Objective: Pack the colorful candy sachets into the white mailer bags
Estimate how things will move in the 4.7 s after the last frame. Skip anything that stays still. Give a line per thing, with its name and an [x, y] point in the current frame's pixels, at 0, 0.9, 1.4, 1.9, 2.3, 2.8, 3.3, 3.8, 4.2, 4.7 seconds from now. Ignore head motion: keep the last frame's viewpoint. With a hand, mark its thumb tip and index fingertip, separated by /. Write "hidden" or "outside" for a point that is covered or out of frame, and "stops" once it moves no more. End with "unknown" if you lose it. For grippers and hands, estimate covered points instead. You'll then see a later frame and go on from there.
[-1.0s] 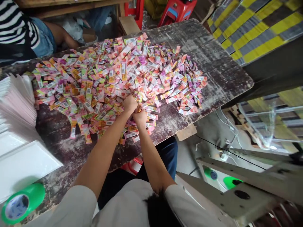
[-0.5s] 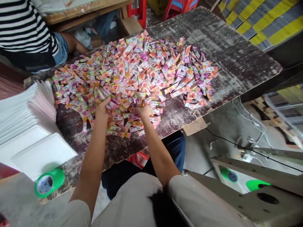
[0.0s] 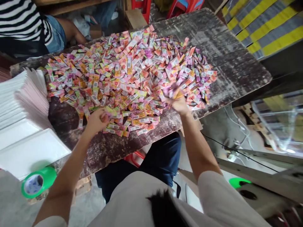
bunch of colorful candy sachets: [173, 92] [168, 94] [119, 145] [118, 159] [121, 151] [121, 153] [120, 145] [119, 139] [119, 151] [116, 146]
white mailer bag: [32, 154] [32, 154] [32, 154] [32, 154] [32, 154] [40, 152] [94, 147] [89, 157] [88, 158] [85, 161]
left hand: [109, 119]/[107, 116] [111, 123]/[112, 121] [122, 148]/[120, 141] [125, 161]/[118, 143] [86, 150]/[77, 144] [64, 153]/[62, 150] [114, 154]/[114, 153] [111, 161]/[111, 162] [108, 150]/[109, 152] [109, 154]/[109, 154]

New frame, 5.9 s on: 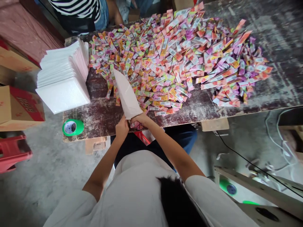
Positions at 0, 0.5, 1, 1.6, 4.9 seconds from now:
white mailer bag: [127, 96] [120, 104] [119, 110] [117, 106] [130, 108]
left hand: [126, 120]/[127, 114] [135, 126]/[133, 118] [128, 118]/[128, 117] [128, 117]/[132, 118] [134, 106]/[137, 104]
right hand: [130, 121]/[130, 116] [128, 137]/[129, 131] [125, 139]/[126, 116] [126, 127]/[128, 112] unknown

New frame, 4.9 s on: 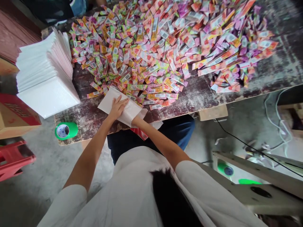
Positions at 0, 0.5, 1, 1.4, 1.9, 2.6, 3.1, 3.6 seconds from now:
white mailer bag: [121, 107] [120, 106] [123, 108] [121, 112] [119, 110] [115, 108] [120, 112] hidden
left hand: [126, 103]/[130, 100] [138, 115]/[142, 109] [136, 130]/[136, 118] [121, 132]/[128, 128] [109, 123]/[112, 123] [108, 115]/[108, 118] [107, 120]/[112, 121] [108, 114]/[113, 112]

